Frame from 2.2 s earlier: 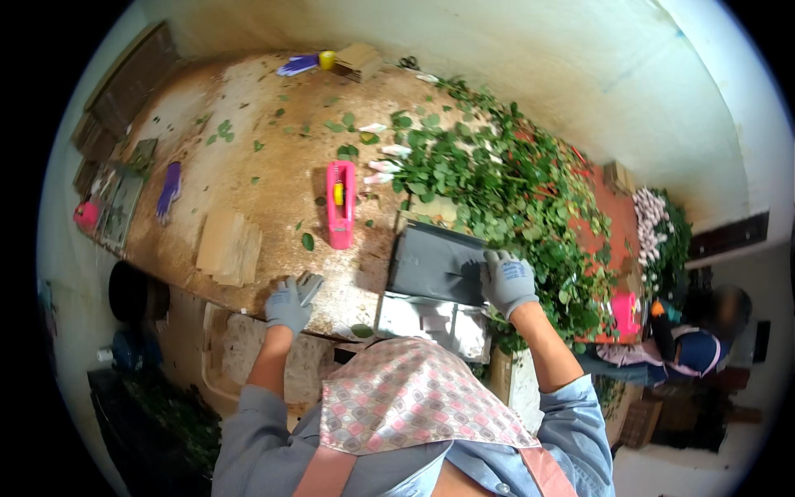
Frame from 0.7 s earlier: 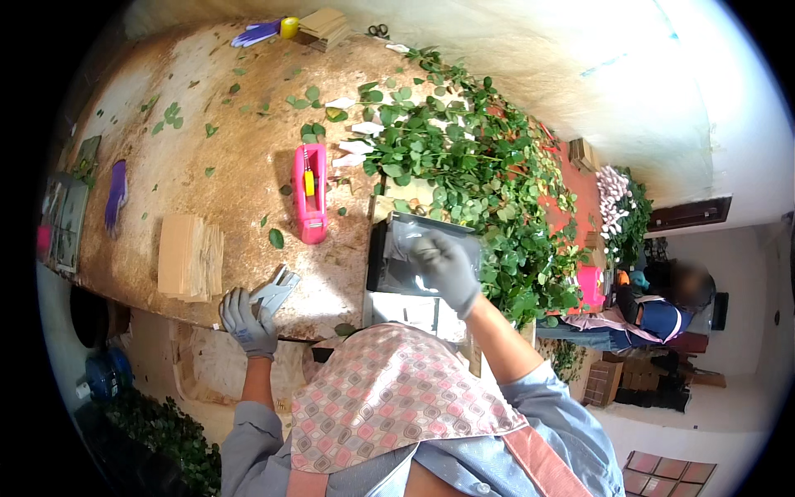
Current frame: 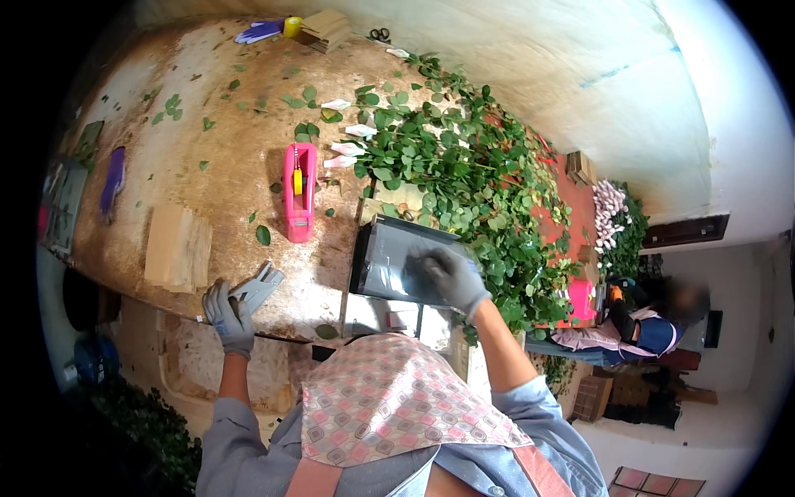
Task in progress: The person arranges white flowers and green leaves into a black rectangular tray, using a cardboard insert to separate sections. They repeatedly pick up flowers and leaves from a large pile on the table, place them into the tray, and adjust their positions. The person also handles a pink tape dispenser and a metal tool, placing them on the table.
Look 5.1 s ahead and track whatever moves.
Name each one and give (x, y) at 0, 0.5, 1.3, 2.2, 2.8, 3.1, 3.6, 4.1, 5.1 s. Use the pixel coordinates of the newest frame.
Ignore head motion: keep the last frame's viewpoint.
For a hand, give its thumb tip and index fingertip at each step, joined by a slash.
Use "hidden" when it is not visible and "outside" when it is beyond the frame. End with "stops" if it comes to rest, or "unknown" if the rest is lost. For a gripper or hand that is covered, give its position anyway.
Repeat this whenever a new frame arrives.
rose bouquet in black wrapping: (453, 267) (448, 257) (448, 257) (436, 267) (430, 275) (419, 270) (414, 267) (428, 256) (601, 323)
left hand: (243, 302)/(226, 282) (278, 274)/(276, 263) (297, 229)/(288, 241) (425, 236)/(416, 227) (373, 303)/(410, 246) (373, 298)/(408, 246) (367, 295)/(399, 244) (350, 297)/(332, 247) (524, 417)/(539, 374)
right hand: (426, 264)/(427, 255) (307, 203)/(317, 209) (321, 348)/(321, 349) (474, 303)/(459, 320) (425, 319)/(415, 326) (414, 310)/(408, 307) (419, 310)/(418, 309) (450, 288)/(429, 282) (589, 391)/(594, 363)

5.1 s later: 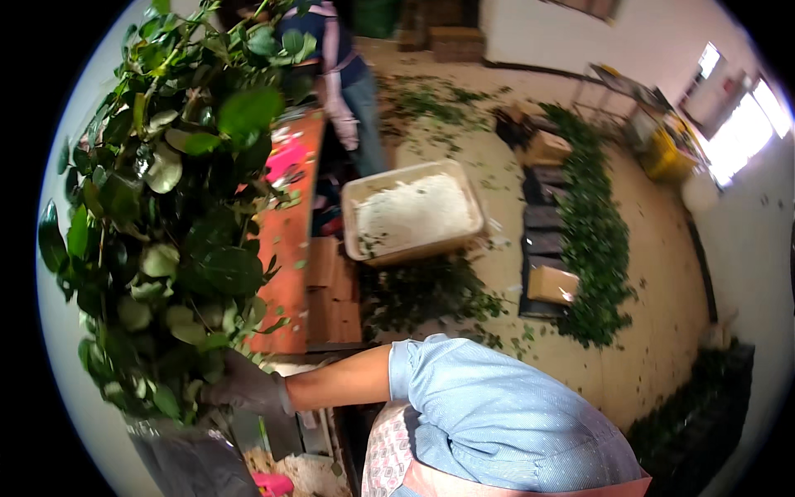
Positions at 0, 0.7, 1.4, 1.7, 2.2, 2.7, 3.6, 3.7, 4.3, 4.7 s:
rose bouquet in black wrapping: (174, 348) (410, 307) (437, 315) (440, 284) (529, 217) (555, 249) stops
left hand: (248, 481)/(221, 464) (339, 318)/(346, 285) (351, 323)/(379, 288) (360, 300)/(385, 267) (455, 226)/(452, 228) (460, 335)/(447, 338) (439, 402)/(433, 408) (428, 403)/(421, 407) (217, 441)/(202, 440) (185, 418)/(173, 418)
right hand: (206, 388)/(196, 353) (444, 308)/(431, 301) (448, 319)/(442, 298) (469, 282)/(454, 273) (550, 225)/(546, 221) (563, 278)/(565, 291) (501, 325)/(500, 323) (493, 321)/(492, 318) (268, 328)/(267, 304) (266, 337)/(265, 312)

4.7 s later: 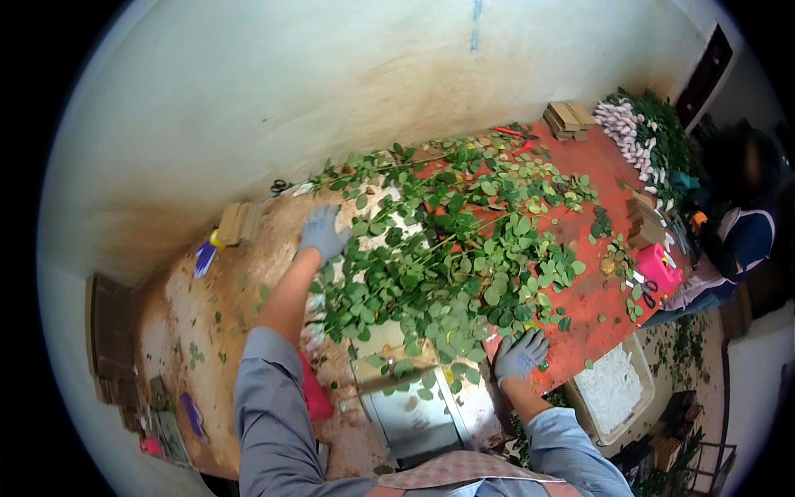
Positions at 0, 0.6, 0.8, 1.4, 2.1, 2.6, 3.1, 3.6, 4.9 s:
bunch of leafy roses with white buds: (410, 267) (408, 275) (407, 265) (418, 235) (478, 270) (516, 373) (537, 425) (434, 256) (468, 298)
left hand: (346, 231)/(334, 207) (351, 200)/(344, 192) (338, 247)/(332, 227) (342, 273)/(335, 251) (383, 294)/(396, 271) (426, 344)/(447, 336) (487, 390)/(518, 384) (322, 286)/(337, 272) (571, 442)/(587, 421)

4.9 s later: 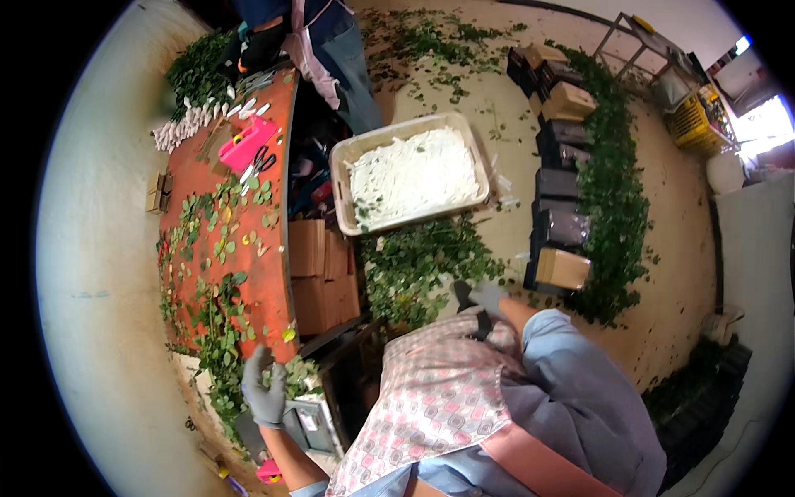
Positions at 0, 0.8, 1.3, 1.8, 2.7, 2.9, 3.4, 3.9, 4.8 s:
bunch of leafy pink roses: (422, 267) (422, 267) (422, 267) (407, 268) (409, 282) (402, 276) (393, 141) (389, 63) outside
left hand: (276, 360)/(260, 339) (418, 389)/(419, 385) (388, 328)/(390, 327) (397, 302)/(399, 307) (414, 294)/(425, 294) (416, 294)/(427, 295) (444, 162)/(445, 165) unknown
right hand: (475, 303)/(475, 293) (480, 341)/(488, 334) (432, 264)/(439, 251) (404, 237)/(406, 229) (421, 296)/(424, 285) (433, 291)/(434, 279) (549, 272)/(551, 279) (566, 257)/(563, 261) (570, 127)/(568, 132)

